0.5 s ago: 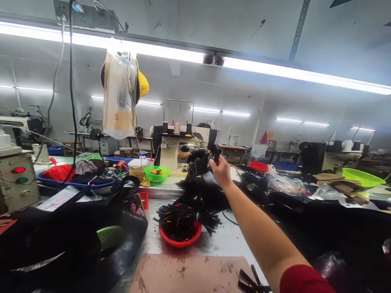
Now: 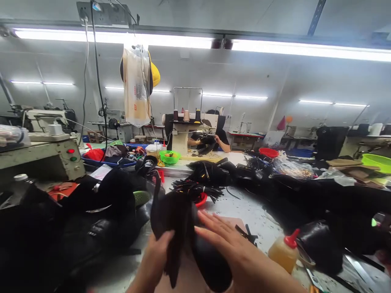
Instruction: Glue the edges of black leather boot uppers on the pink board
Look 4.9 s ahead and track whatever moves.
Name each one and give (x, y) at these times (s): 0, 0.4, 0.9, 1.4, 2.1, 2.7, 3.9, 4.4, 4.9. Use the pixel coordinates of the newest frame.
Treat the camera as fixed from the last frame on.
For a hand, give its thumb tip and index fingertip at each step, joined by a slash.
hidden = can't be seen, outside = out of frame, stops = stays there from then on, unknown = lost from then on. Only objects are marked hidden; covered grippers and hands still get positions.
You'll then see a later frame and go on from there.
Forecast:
black leather boot upper with grey lining: (183, 236) (201, 288) (190, 286) (200, 288) (200, 275) (197, 281) (204, 275) (206, 277) (210, 284)
gold zipper slider with black pull tab: hidden hidden hidden hidden hidden hidden hidden (246, 245) (242, 237)
left hand: (174, 229)/(176, 227) outside outside unknown
right hand: outside/(192, 231) (227, 231)/(218, 213) (259, 269)/(249, 266) (224, 291)/(210, 262) (211, 272)/(212, 272) (206, 288)/(207, 290) (250, 251)/(245, 249) (245, 249)/(240, 246) (234, 242)/(231, 237)

